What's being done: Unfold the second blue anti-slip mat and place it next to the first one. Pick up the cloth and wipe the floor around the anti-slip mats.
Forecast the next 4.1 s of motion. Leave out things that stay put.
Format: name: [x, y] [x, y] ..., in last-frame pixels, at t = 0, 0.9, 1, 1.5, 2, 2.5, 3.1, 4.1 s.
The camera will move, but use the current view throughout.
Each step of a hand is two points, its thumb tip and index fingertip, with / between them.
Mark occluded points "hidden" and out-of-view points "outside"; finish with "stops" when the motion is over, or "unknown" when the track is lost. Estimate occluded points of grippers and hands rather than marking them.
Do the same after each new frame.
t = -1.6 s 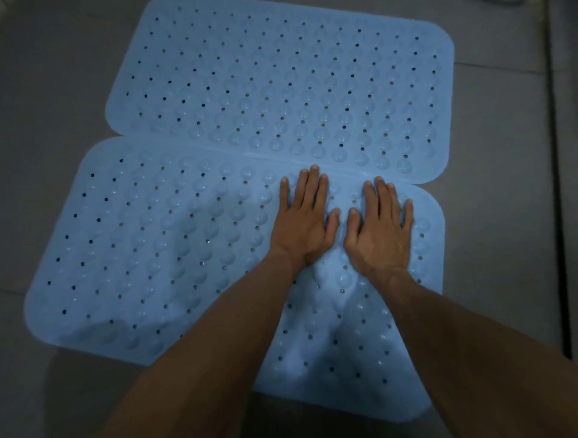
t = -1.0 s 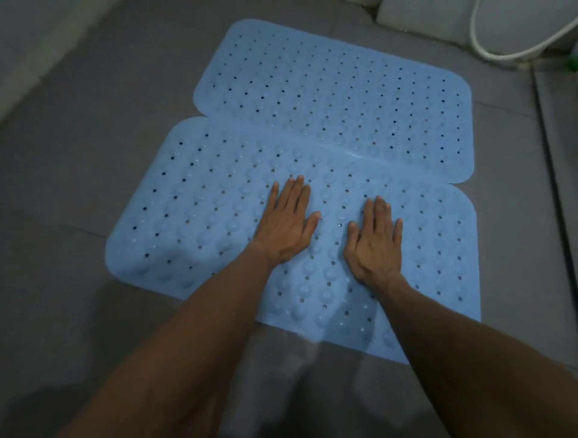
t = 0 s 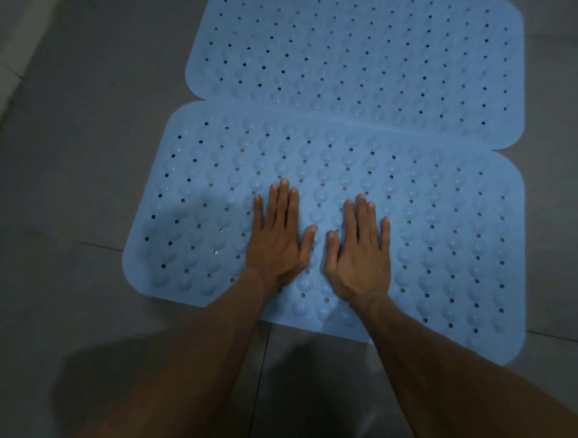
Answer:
left hand: [310, 227]/[289, 191] [301, 198]/[284, 164] [302, 173]/[285, 141] outside unknown
right hand: [334, 233]/[355, 203] [353, 216]/[363, 183] [371, 188]/[381, 156] outside unknown

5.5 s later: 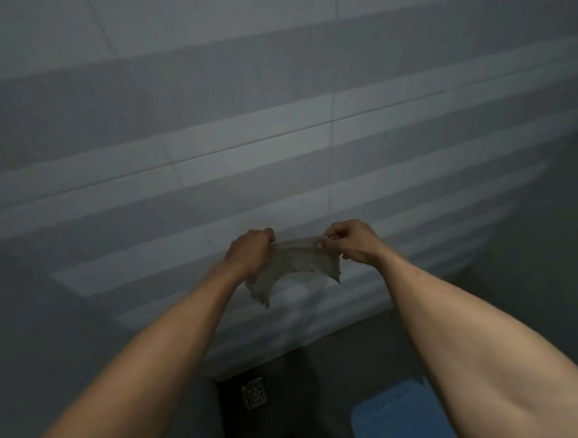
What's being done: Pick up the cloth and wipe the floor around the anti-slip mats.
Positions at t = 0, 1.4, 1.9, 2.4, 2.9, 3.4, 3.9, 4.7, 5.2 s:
gray-beige cloth: [293, 260] [351, 374] [359, 376] [363, 368] [386, 356] [424, 336] [438, 326] [448, 321] [458, 312]
left hand: [269, 246]/[271, 243] [339, 354]/[340, 357] [360, 353]/[361, 352] [359, 365]/[363, 351] [382, 351]/[387, 339] [419, 332]/[424, 321] [433, 323]/[437, 313] [440, 316]/[442, 308] [451, 308]/[454, 299]
right hand: [319, 246]/[323, 245] [368, 385]/[369, 387] [382, 375]/[383, 374] [361, 375]/[376, 373] [385, 361]/[401, 360] [423, 341]/[439, 341] [438, 329]/[454, 330] [444, 325]/[459, 325] [454, 316]/[470, 317]

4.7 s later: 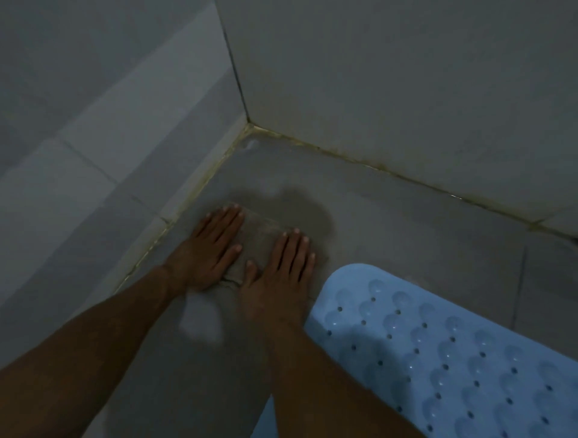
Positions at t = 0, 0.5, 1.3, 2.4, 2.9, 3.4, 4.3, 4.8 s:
gray-beige cloth: [257, 246] [274, 206] [402, 225] outside outside outside outside outside
left hand: [238, 245]/[239, 216] [255, 206]/[256, 178] [391, 225]/[371, 196] outside outside outside outside outside
right hand: [252, 262]/[288, 237] [268, 221]/[302, 199] [410, 236]/[436, 208] outside outside outside outside outside

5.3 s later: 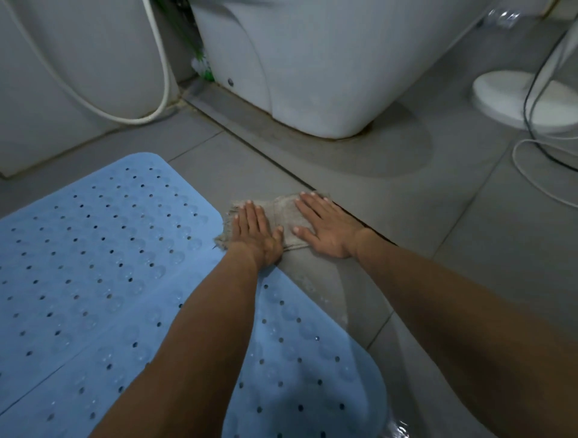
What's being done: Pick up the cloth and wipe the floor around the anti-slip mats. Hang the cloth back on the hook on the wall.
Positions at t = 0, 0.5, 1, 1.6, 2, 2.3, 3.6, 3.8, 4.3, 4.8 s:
gray-beige cloth: [280, 221] [375, 283] [471, 391] outside outside outside hidden hidden hidden hidden
left hand: [280, 225]/[257, 205] [371, 280]/[349, 246] [463, 395]/[447, 337] outside outside outside unknown
right hand: [296, 226]/[299, 197] [394, 302]/[399, 264] [486, 426]/[514, 381] outside outside outside unknown

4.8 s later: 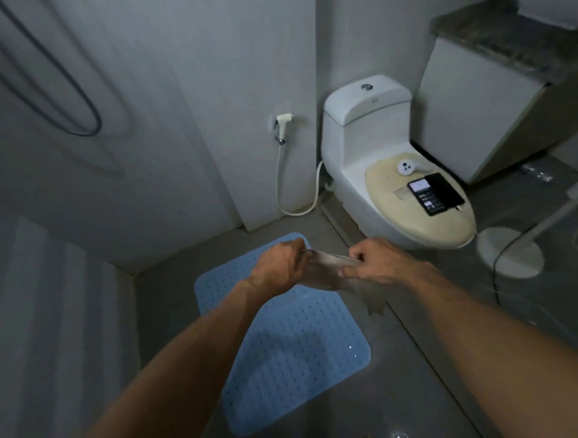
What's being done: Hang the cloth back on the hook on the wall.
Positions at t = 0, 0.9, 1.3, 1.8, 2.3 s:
gray-beige cloth: [338, 277] [174, 199] [40, 245] hidden hidden
left hand: [309, 250]/[300, 256] [114, 177]/[104, 193] outside unknown
right hand: [339, 273]/[363, 270] [179, 178]/[198, 157] [49, 177]/[66, 169] unknown

